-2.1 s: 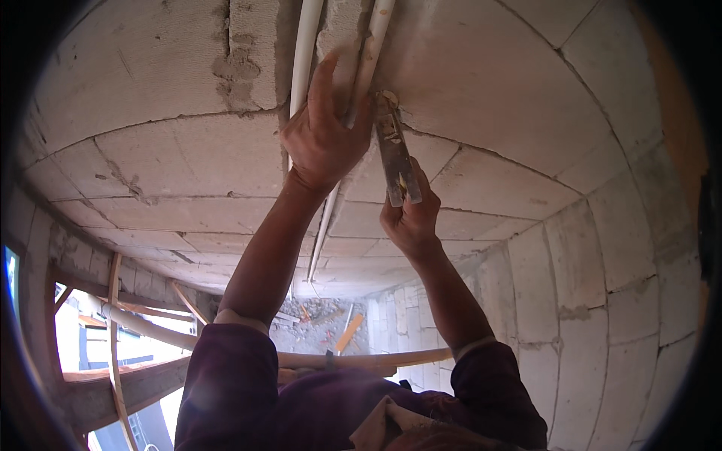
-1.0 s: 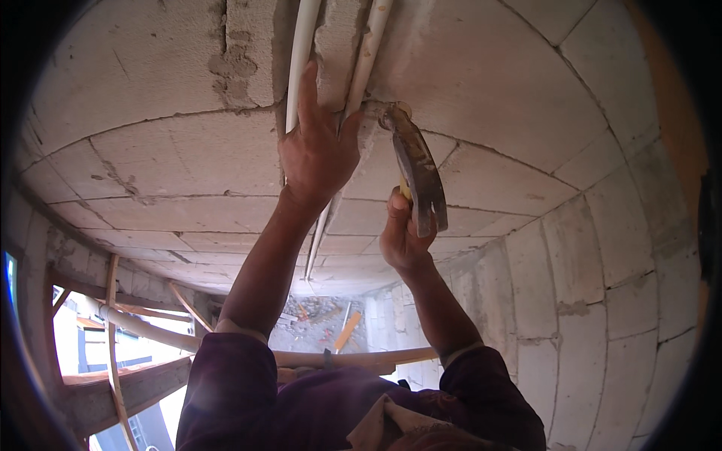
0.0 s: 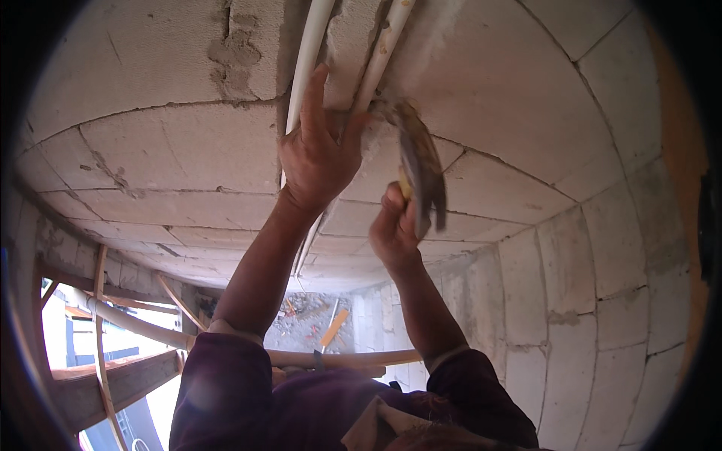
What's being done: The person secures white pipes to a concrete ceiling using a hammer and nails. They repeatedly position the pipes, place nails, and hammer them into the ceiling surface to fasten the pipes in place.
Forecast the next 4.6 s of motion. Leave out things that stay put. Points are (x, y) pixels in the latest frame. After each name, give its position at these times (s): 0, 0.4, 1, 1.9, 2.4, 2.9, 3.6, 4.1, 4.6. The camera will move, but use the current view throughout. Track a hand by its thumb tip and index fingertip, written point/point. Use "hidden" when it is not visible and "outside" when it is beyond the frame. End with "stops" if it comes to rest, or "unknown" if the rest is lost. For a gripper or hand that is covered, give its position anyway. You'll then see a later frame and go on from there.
claw hammer with yellow handle: (417, 177) (410, 164) (428, 195) (420, 365) (421, 378) (407, 383) (371, 341) (362, 356) (365, 354)
left hand: (365, 115)/(317, 66) (365, 116)/(317, 68) (365, 112)/(311, 68) (288, 253)/(274, 248) (258, 339)/(259, 335) (264, 329)/(263, 333) (248, 353)/(246, 353) (248, 352)/(244, 352) (258, 348)/(255, 348)
right hand: (390, 180)/(395, 160) (389, 179)/(392, 162) (408, 213)/(411, 197) (419, 372)/(419, 375) (417, 378)/(415, 385) (403, 383)/(402, 390) (370, 342)/(373, 341) (359, 353)/(361, 355) (362, 353)/(366, 357)

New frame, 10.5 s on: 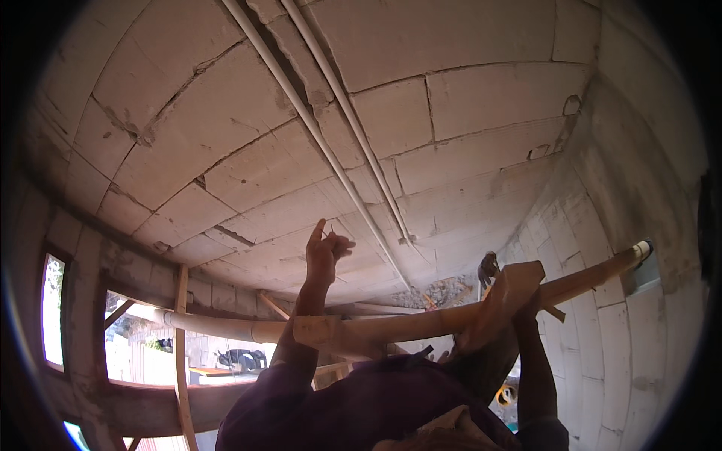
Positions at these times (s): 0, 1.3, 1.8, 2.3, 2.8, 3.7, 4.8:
left hand: (333, 235)/(332, 225) (339, 55)/(302, 71) (330, 62)/(293, 82) (320, 65)/(290, 82) (347, 49)/(320, 60) (358, 241)/(335, 252) (388, 293)/(394, 290)

